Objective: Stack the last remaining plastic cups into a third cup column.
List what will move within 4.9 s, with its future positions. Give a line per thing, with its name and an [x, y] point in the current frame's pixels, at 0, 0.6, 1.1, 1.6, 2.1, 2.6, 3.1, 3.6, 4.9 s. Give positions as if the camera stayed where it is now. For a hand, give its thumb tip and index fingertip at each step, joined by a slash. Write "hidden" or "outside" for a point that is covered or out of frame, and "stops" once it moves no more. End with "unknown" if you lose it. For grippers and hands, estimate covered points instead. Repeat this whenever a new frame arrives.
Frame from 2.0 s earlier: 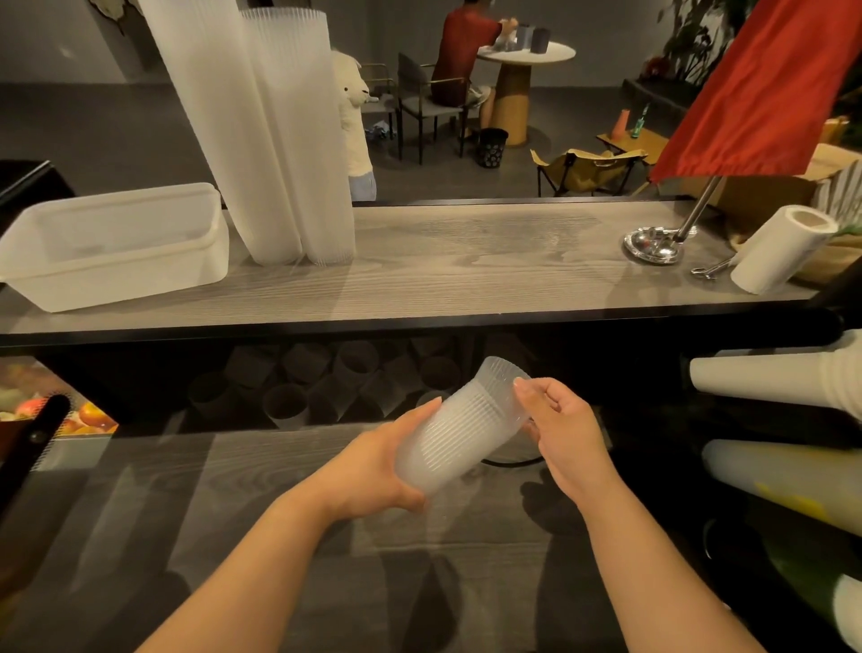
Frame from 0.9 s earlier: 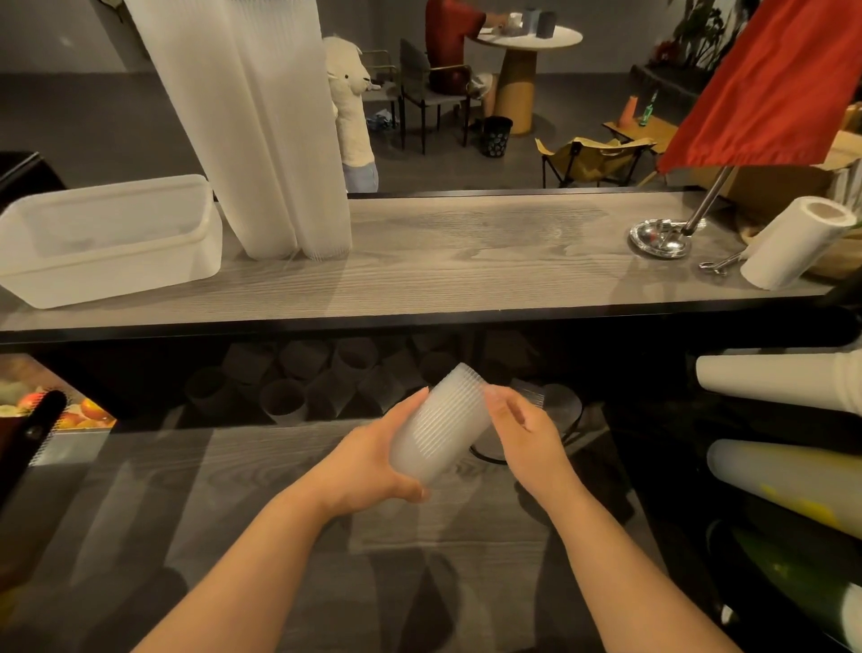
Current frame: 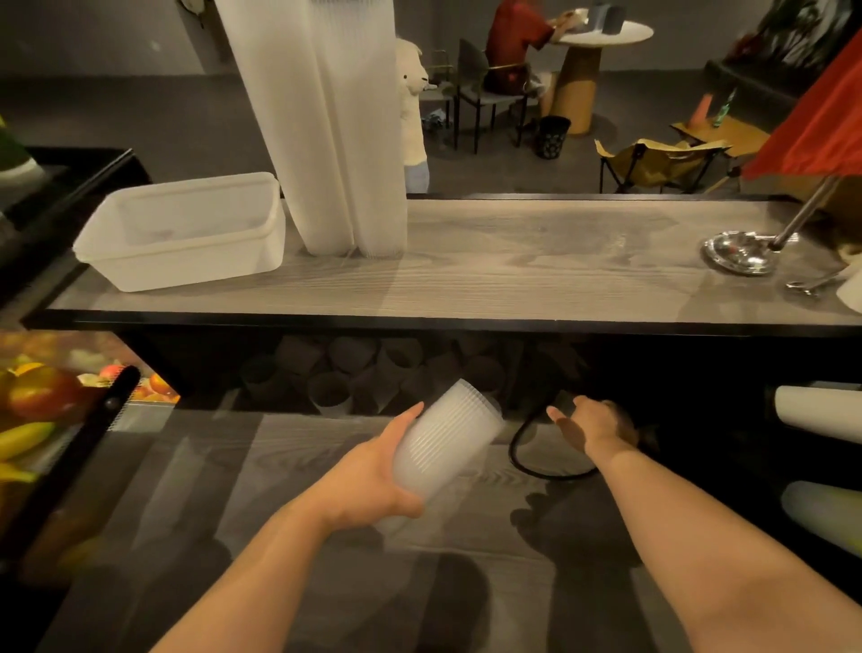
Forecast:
stack of ribbed translucent cups: [439, 447] [412, 440] [445, 449] [448, 450] [452, 455] [469, 456] [449, 451] [427, 453] [272, 477]
ribbed translucent plastic cup: hidden [559, 405] [537, 391] [520, 397] [524, 408] hidden hidden hidden hidden
ribbed translucent plastic cup: [613, 422] [613, 422] [613, 422] [613, 422] [613, 422] [613, 422] [613, 422] [588, 429] [91, 448]
left hand: [419, 508]/[424, 399] [431, 478]/[387, 389] [434, 511]/[436, 416] [437, 514]/[450, 420] [437, 519]/[455, 421] [449, 515]/[470, 423] [454, 490]/[445, 412] [431, 494]/[416, 421] [277, 523]/[271, 444]
right hand: [554, 404]/[579, 408] [560, 403]/[581, 411] [544, 397]/[526, 395] [511, 407]/[498, 414] [514, 414]/[490, 402] [498, 434]/[479, 393] [547, 400]/[562, 392] [584, 444]/[589, 442] [290, 440]/[280, 405]

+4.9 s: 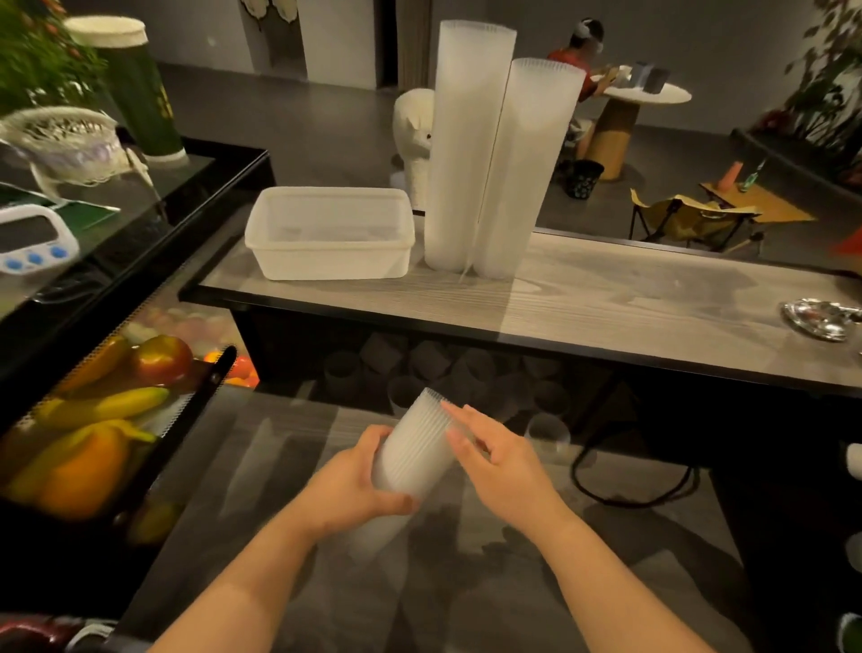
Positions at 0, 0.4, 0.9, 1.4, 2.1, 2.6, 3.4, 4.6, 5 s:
stack of ribbed translucent cups: [407, 464] [358, 461] [336, 452] [324, 443] [336, 445] [333, 448] [343, 442] [365, 449] [375, 469]
ribbed translucent plastic cup: [405, 394] [405, 394] [403, 395] [401, 395] [364, 374] [355, 386] [356, 391] hidden hidden
ribbed translucent plastic cup: hidden hidden hidden hidden hidden hidden hidden [438, 385] [432, 409]
left hand: [420, 506]/[399, 435] [367, 504]/[356, 427] [348, 484]/[333, 416] [332, 468]/[316, 407] [339, 472]/[334, 419] [340, 465]/[333, 417] [351, 459]/[341, 415] [367, 482]/[362, 427] [371, 512]/[373, 442]
right hand: [448, 433]/[440, 401] [384, 423]/[371, 407] [373, 388]/[362, 384] [397, 428]/[394, 419] [376, 374]/[375, 352] [368, 390]/[366, 361] [374, 391]/[361, 379] [461, 387]/[455, 357] [457, 409]/[441, 386]

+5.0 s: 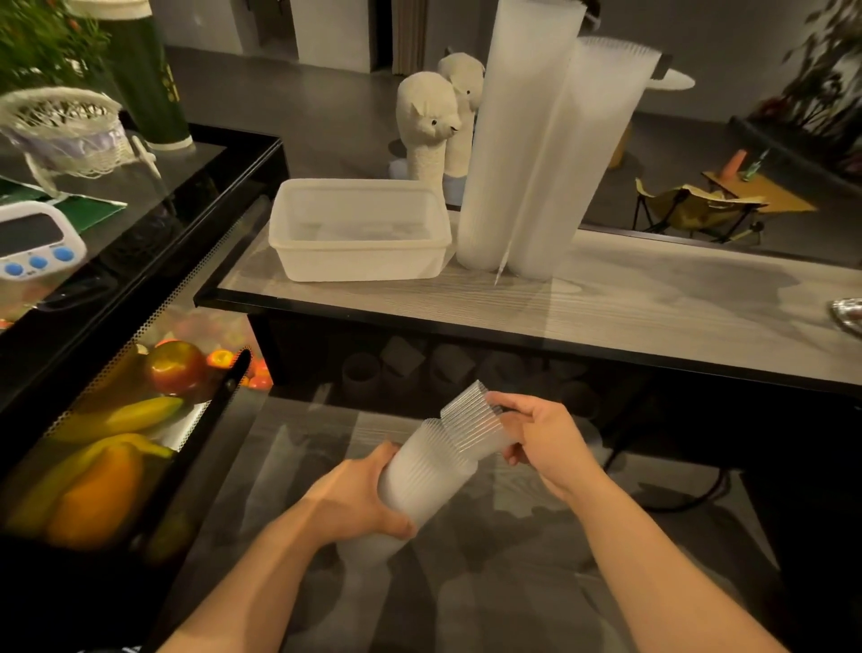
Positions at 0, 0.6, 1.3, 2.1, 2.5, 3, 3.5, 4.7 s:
stack of ribbed translucent cups: [415, 486] [443, 500] [468, 470] [494, 493] [512, 494] [510, 491] [482, 467] [464, 473]
ribbed translucent plastic cup: [474, 421] [483, 449] hidden hidden hidden hidden hidden hidden
ribbed translucent plastic cup: [587, 438] [587, 438] [579, 439] [573, 415] [567, 426] [546, 438] hidden hidden
left hand: [416, 535]/[409, 456] [443, 557]/[436, 472] [480, 516]/[454, 436] [504, 536]/[480, 458] [523, 545]/[499, 456] [527, 538]/[502, 454] [496, 508]/[462, 434] [473, 511]/[442, 439]
right hand: [502, 422]/[483, 396] [505, 448]/[486, 422] [566, 461]/[571, 424] [613, 423]/[598, 437] [618, 434]/[602, 448] [571, 475]/[554, 465] [545, 437]/[543, 424] [567, 411]/[565, 398]

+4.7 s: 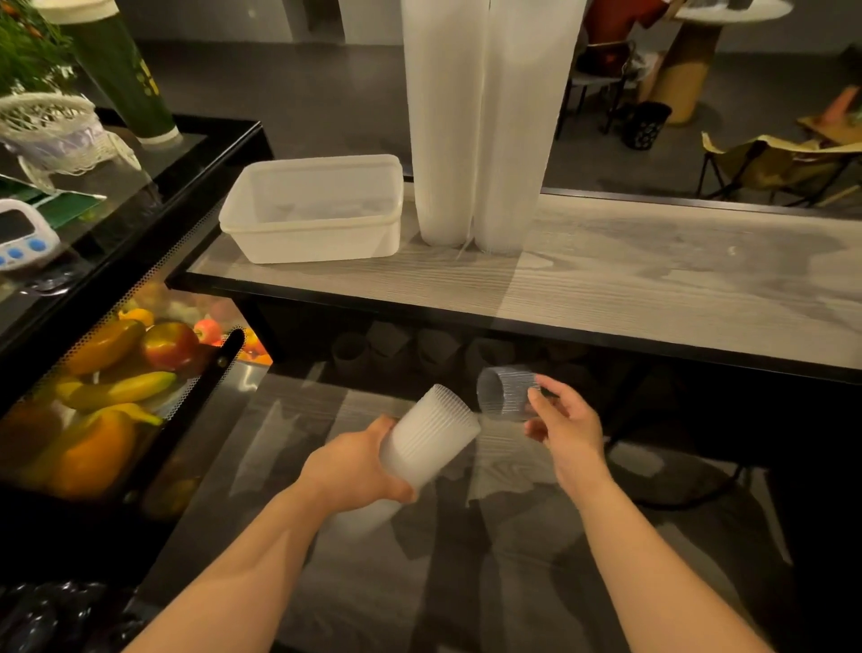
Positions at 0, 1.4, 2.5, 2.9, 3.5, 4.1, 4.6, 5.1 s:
stack of ribbed translucent cups: [415, 454] [419, 465] [445, 469] [438, 465] [415, 450] [406, 450] [426, 463] [420, 463]
ribbed translucent plastic cup: hidden [543, 433] [504, 409] [480, 418] hidden hidden hidden hidden
ribbed translucent plastic cup: [574, 388] [574, 388] [574, 388] [574, 388] [565, 391] [532, 399] [498, 394] [459, 412]
left hand: [417, 493]/[399, 419] [421, 507]/[403, 432] [441, 516]/[426, 439] [440, 511]/[425, 435] [415, 493]/[392, 421] [407, 491]/[383, 424] [423, 511]/[406, 439] [417, 520]/[400, 446]
right hand: [531, 395]/[533, 381] [549, 440]/[582, 419] [539, 429]/[530, 419] [505, 438]/[490, 424] [543, 407]/[545, 404] [537, 401]/[539, 407] [534, 393]/[531, 368] [483, 423]/[476, 395]

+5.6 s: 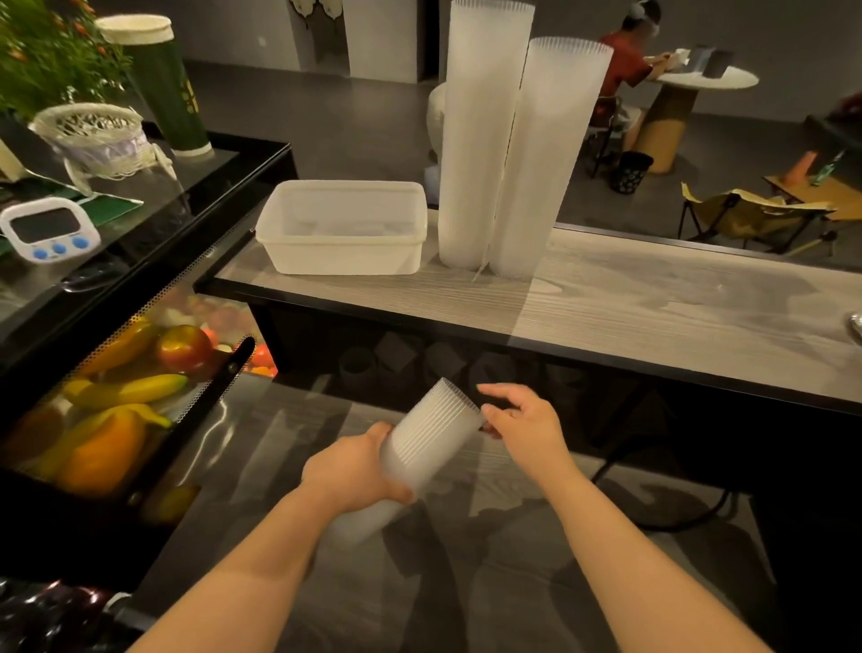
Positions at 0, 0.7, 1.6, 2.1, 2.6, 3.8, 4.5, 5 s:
stack of ribbed translucent cups: [415, 454] [388, 456] [438, 475] [417, 472] [381, 457] [388, 464] [357, 450] [326, 434]
ribbed translucent plastic cup: [493, 370] [494, 380] [502, 412] [456, 413] hidden hidden hidden hidden
ribbed translucent plastic cup: hidden hidden hidden [491, 388] [489, 384] [450, 392] hidden hidden
left hand: [416, 495]/[392, 426] [392, 492]/[361, 431] [436, 517]/[420, 443] [422, 513]/[401, 446] [393, 496]/[373, 418] [397, 490]/[390, 430] [372, 465]/[357, 408] [342, 454]/[324, 398]
right hand: [488, 407]/[479, 386] [485, 378]/[504, 390] [524, 428]/[527, 398] [478, 431]/[465, 400] [484, 396]/[489, 402] [469, 390]/[469, 367] [437, 375]/[437, 367] [424, 370]/[441, 357]

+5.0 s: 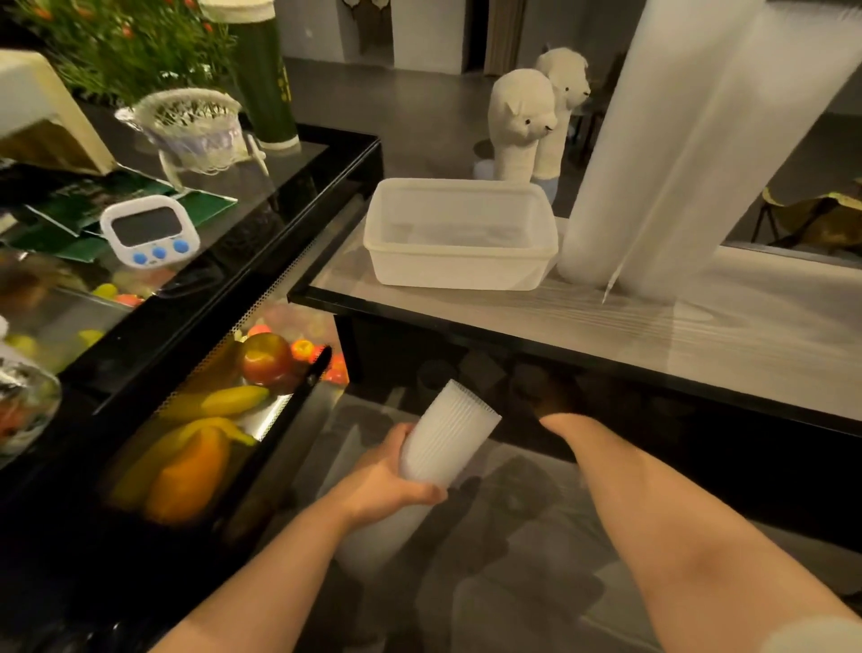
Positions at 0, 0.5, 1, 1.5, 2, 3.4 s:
stack of ribbed translucent cups: [424, 467] [441, 468] [476, 494] [467, 490] [462, 480] [457, 482]
ribbed translucent plastic cup: hidden [571, 401] [545, 453] hidden hidden hidden
ribbed translucent plastic cup: hidden hidden [528, 396] [528, 396] [539, 423] [499, 420]
left hand: [446, 494]/[418, 424] [453, 499]/[436, 428] [474, 548]/[468, 455] [477, 534]/[459, 449] [469, 519]/[451, 441] [467, 518]/[440, 437]
right hand: [520, 395]/[535, 379] [562, 395]/[570, 410] [553, 459]/[542, 474] [542, 422]/[547, 428] [531, 437]/[536, 428] [532, 413]/[516, 395]

